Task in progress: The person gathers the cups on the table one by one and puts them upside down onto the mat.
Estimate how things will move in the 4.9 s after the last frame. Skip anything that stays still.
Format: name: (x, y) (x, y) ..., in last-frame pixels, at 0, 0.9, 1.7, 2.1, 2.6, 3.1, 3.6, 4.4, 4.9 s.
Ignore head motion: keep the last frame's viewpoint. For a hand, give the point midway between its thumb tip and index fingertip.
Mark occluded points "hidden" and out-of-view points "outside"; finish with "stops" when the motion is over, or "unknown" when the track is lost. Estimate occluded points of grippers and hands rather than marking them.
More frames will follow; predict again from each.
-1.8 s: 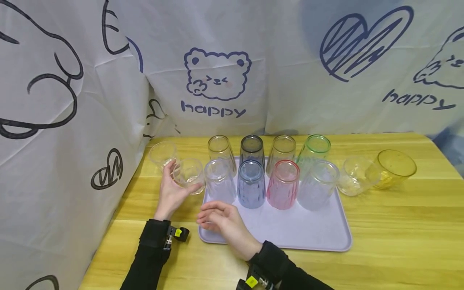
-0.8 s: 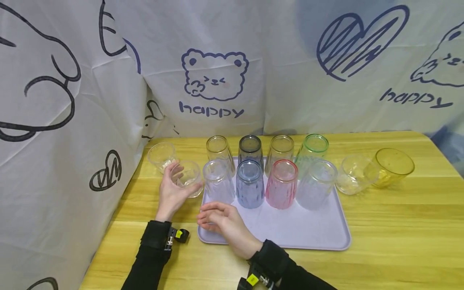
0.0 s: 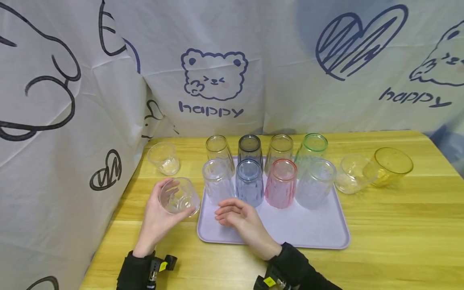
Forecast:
clear faceted glass cup: (180, 197) (220, 202) (247, 196) (249, 197) (250, 199) (256, 200) (257, 201) (244, 203) (220, 207)
left hand: (185, 192) (222, 198) (249, 194) (248, 194) (245, 194) (252, 197) (254, 199) (243, 202) (224, 205)
right hand: (220, 207) (249, 189) (258, 181) (260, 181) (259, 184) (256, 187) (254, 193) (260, 187) (245, 198)

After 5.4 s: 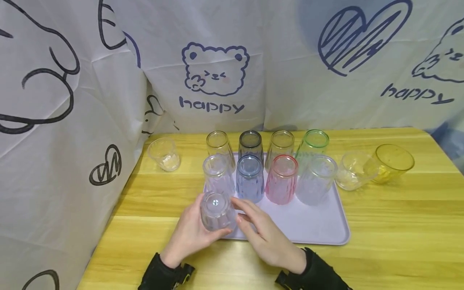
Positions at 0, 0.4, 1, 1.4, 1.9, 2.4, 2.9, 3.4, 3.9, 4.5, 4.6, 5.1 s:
clear smooth glass cup: (165, 155) (165, 155) (165, 155) (165, 155) (165, 155) (165, 155) (165, 155) (165, 155) (165, 155) (165, 154) (165, 155) (170, 165)
left hand: (223, 208) (222, 210) (217, 210) (216, 208) (215, 208) (216, 209) (211, 201) (171, 167) (163, 150) (166, 144) (166, 145) (171, 157)
right hand: (232, 204) (231, 204) (234, 207) (232, 209) (231, 208) (231, 208) (234, 202) (222, 199) (195, 197) (191, 199) (193, 199) (201, 196)

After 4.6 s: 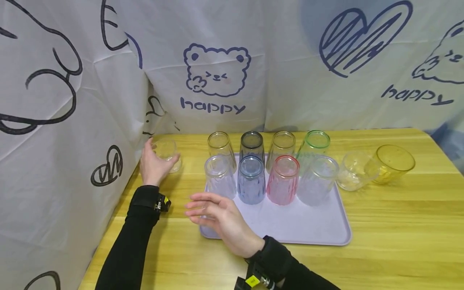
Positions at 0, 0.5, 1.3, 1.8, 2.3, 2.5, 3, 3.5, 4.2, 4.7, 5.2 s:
clear smooth glass cup: (167, 155) (172, 166) (173, 166) (172, 166) (169, 158) (174, 147) (205, 149) (245, 163) (266, 172) (284, 174) (289, 172)
left hand: (167, 146) (172, 158) (175, 162) (176, 161) (176, 152) (182, 146) (212, 144) (249, 161) (266, 172) stops
right hand: (195, 199) (202, 197) (201, 198) (206, 198) (227, 187) (239, 181) (262, 173) (270, 165) (279, 160) (289, 158) (294, 154)

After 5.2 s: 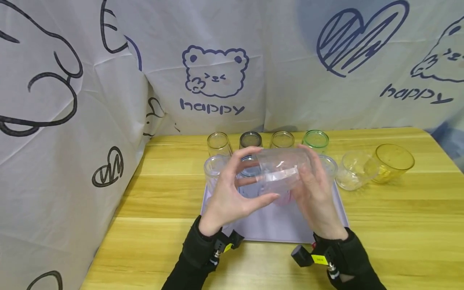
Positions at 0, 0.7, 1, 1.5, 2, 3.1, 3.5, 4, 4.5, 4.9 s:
clear smooth glass cup: (286, 172) (293, 172) (292, 172) (285, 177) (260, 197) (248, 212) (247, 213) (253, 215) stops
left hand: (265, 171) (277, 180) (276, 181) (257, 186) (229, 198) (226, 207) stops
right hand: (292, 153) (297, 152) (295, 153) (281, 165) (252, 188) (239, 205) (239, 208) (246, 210) stops

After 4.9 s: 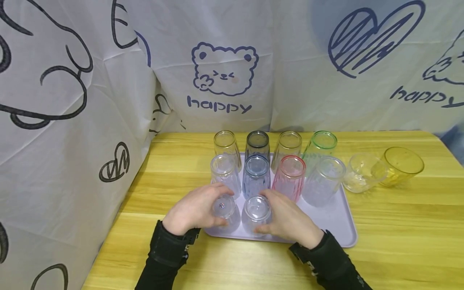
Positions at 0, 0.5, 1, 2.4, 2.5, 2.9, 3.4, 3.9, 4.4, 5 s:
left hand: (230, 206) (237, 197) (240, 178) (336, 184) (341, 184) (346, 181) (344, 179) (344, 178) (343, 179) (338, 179)
right hand: (255, 210) (255, 205) (264, 189) (374, 182) (373, 181) (370, 172) (362, 163) (356, 159) (354, 160) (359, 158)

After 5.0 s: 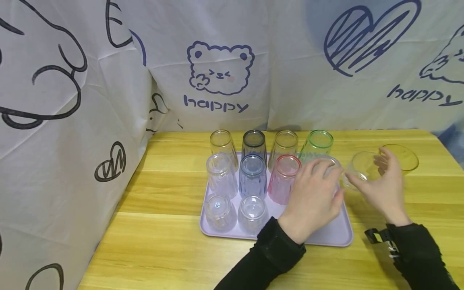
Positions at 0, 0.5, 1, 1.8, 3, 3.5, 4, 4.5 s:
tall clear glass cup: (364, 171) (379, 169) (366, 155) (319, 166) (306, 168) (302, 170) (298, 174) (301, 176)
left hand: (333, 178) (319, 173) (294, 158) (301, 167) (297, 167) (294, 165) (298, 170) (300, 171)
right hand: (355, 158) (372, 157) (365, 146) (327, 153) (328, 155) (310, 172) (297, 169) (298, 169)

